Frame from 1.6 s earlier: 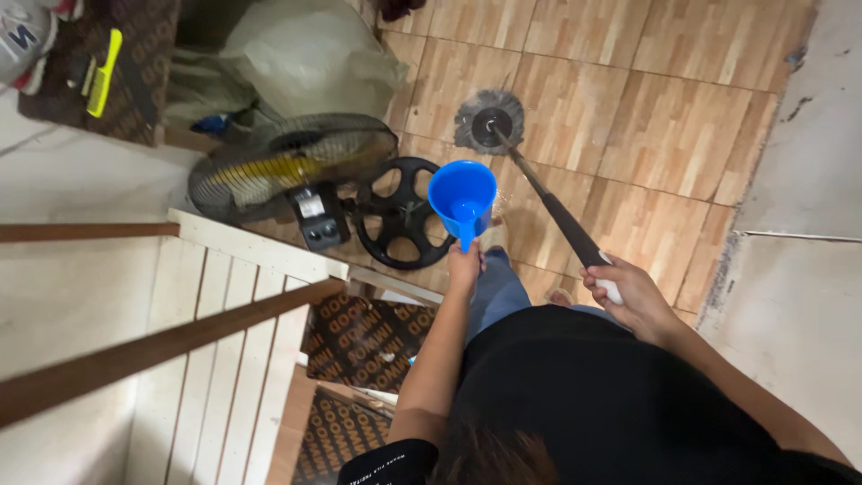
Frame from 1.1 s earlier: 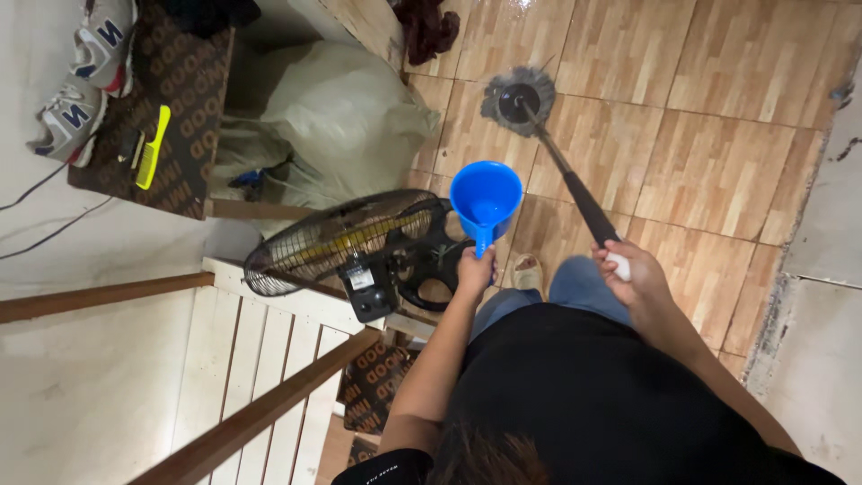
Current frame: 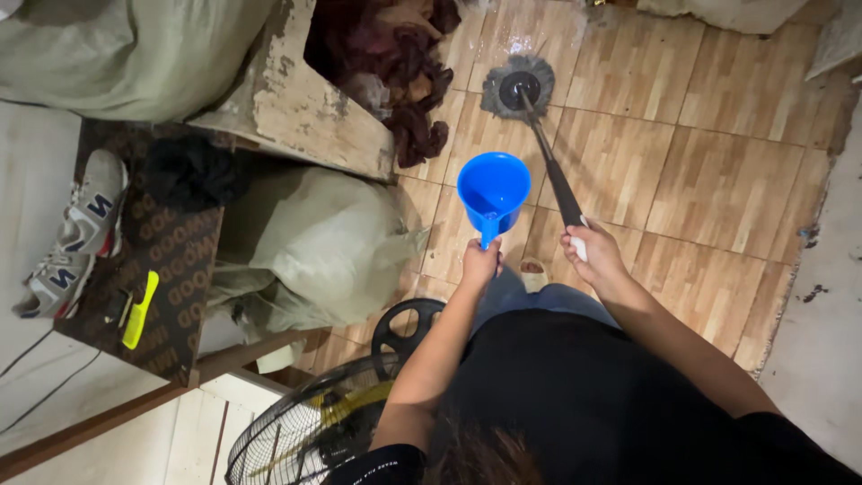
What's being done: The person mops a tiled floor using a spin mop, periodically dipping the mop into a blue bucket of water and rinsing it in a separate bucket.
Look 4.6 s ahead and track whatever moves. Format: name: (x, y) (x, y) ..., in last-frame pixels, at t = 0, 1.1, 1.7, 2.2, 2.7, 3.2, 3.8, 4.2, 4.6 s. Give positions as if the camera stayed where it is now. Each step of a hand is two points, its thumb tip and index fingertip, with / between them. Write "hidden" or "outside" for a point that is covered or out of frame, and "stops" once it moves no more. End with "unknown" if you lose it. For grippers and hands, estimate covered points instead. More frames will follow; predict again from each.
blue plastic water dipper: (493, 191) (464, 24) outside outside outside outside outside outside outside
spin mop with grey head: (550, 160) outside outside outside outside outside outside outside outside
left hand: (498, 238)/(490, 246) (468, 66)/(463, 76) outside outside outside outside outside outside outside
right hand: (571, 228)/(571, 222) (547, 29)/(548, 28) outside outside outside outside outside outside outside

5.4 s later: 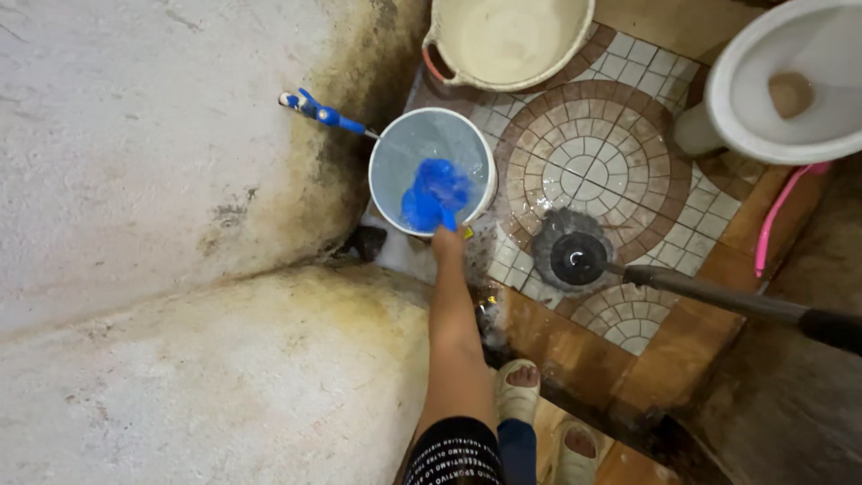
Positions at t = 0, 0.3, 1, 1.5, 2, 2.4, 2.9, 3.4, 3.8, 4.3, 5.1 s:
blue plastic water dipper: (435, 195) (444, 189) (539, 281) outside (755, 474) (756, 450) (710, 401) (698, 346) (715, 314) (715, 314) (659, 406)
spin mop with grey head: (755, 335) (729, 314) outside outside hidden hidden hidden hidden hidden hidden hidden
left hand: (462, 220)/(447, 224) (470, 236)/(463, 239) (542, 417)/(532, 421) outside outside outside outside outside (746, 479)/(727, 448) (716, 414)/(709, 402) outside

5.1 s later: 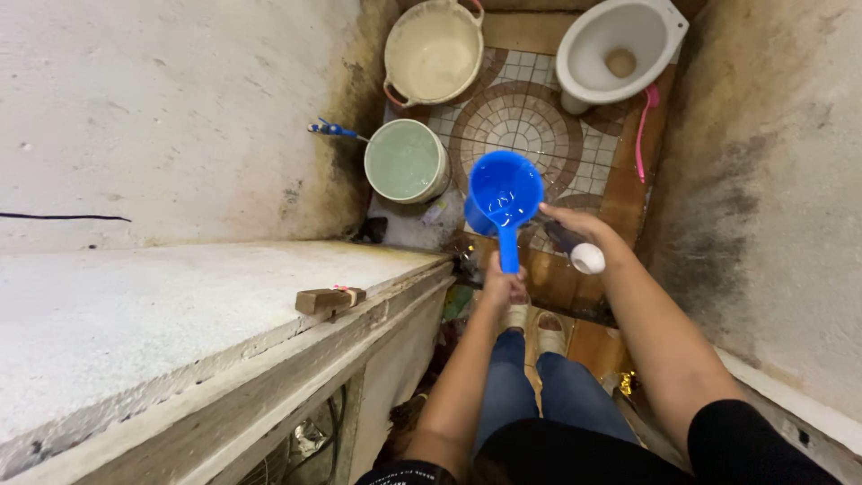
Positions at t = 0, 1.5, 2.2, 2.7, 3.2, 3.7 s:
blue plastic water dipper: (504, 194) (483, 281) (475, 282) (449, 228) (446, 212) (440, 191)
spin mop with grey head: (558, 234) (583, 326) (614, 435) (601, 382) (596, 303) (583, 286)
left hand: (518, 282)/(511, 252) (483, 310)/(498, 332) (492, 318)/(486, 319) (470, 253)/(465, 263) (466, 229)/(458, 234) (461, 219)/(451, 217)
right hand: (541, 205)/(541, 219) (593, 304)/(584, 309) (625, 338)/(606, 343) (643, 355)/(618, 351) (629, 333)/(621, 327) (621, 351)/(610, 325)

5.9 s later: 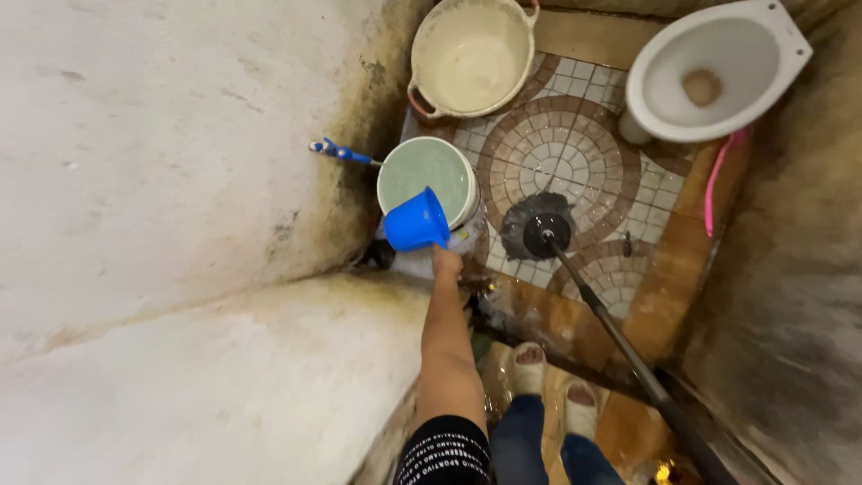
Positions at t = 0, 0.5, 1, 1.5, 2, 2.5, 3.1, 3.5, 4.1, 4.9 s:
blue plastic water dipper: (416, 222) (417, 209) (434, 205) (438, 198) (486, 249) (534, 319) (601, 379) (629, 401) (561, 403) (481, 416)
spin mop with grey head: (622, 342) (609, 309) (599, 282) (572, 275) (564, 278) (673, 341) (681, 375) (667, 354) (674, 354) (670, 360)
left hand: (455, 257)/(435, 239) (438, 228)/(426, 227) (444, 222)/(436, 222) (467, 229)/(463, 234) (512, 311)/(501, 317) (551, 409)/(527, 407) (601, 478)/(565, 460) outside/(574, 477) outside/(526, 477) outside

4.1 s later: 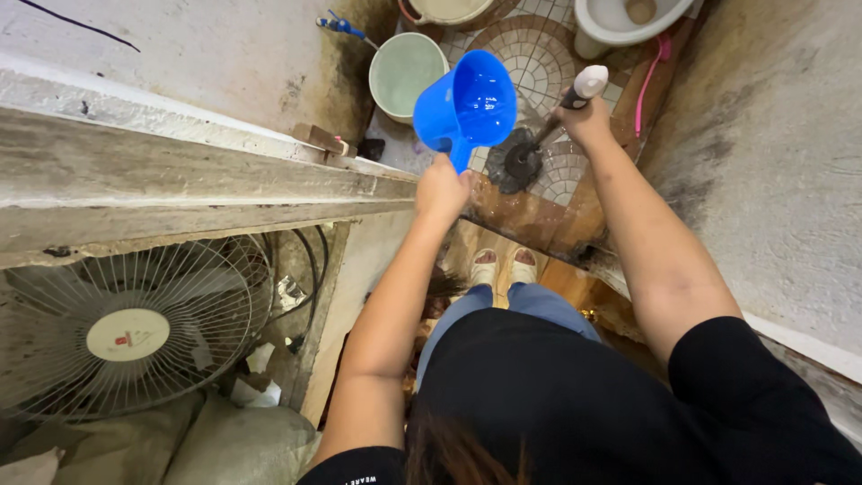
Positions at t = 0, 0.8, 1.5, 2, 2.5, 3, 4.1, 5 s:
blue plastic water dipper: (466, 108) (421, 116) (423, 120) (429, 106) (436, 91) (417, 122) (405, 91) (418, 90)
spin mop with grey head: (550, 127) (547, 132) (548, 136) (553, 137) (553, 139) (550, 132) (507, 29) (510, 49)
left hand: (468, 172)/(447, 166) (431, 180)/(413, 170) (434, 181)/(416, 176) (436, 173)/(420, 165) (432, 163)/(430, 159) (434, 166)/(425, 166) (418, 110)/(410, 116) (432, 103)/(434, 114)
right hand: (553, 113)/(564, 97) (555, 118)/(566, 102) (556, 123)/(567, 109) (558, 129)/(568, 113) (555, 132)/(565, 115) (554, 126)/(565, 111) outside (528, 18)/(532, 19)

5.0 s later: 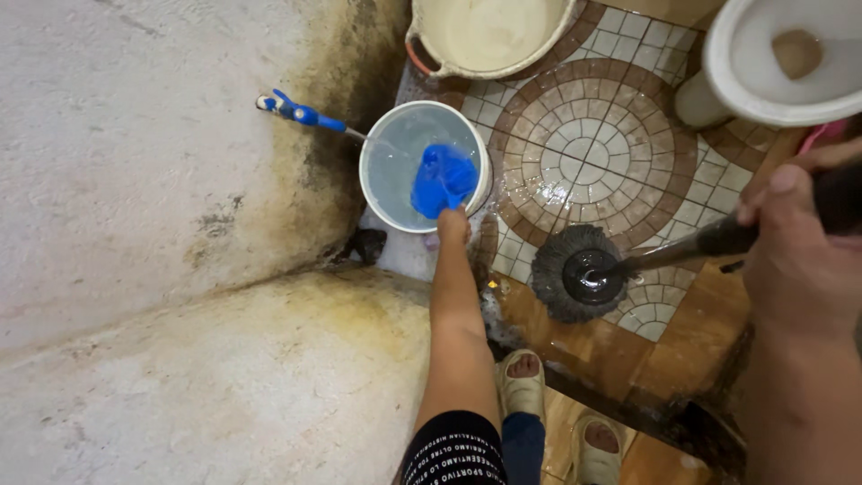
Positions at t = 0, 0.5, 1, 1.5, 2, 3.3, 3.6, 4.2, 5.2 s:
blue plastic water dipper: (443, 182) (429, 181) (533, 300) (707, 446) (716, 420) outside outside outside outside
spin mop with grey head: (707, 241) (760, 272) (779, 385) outside outside outside outside outside outside
left hand: (464, 202)/(466, 216) (467, 233)/(465, 247) (559, 433)/(547, 442) outside outside outside outside outside outside
right hand: (784, 179)/(796, 183) (860, 210)/outside (733, 359)/(753, 348) (808, 431)/(831, 402) (834, 420)/outside unknown

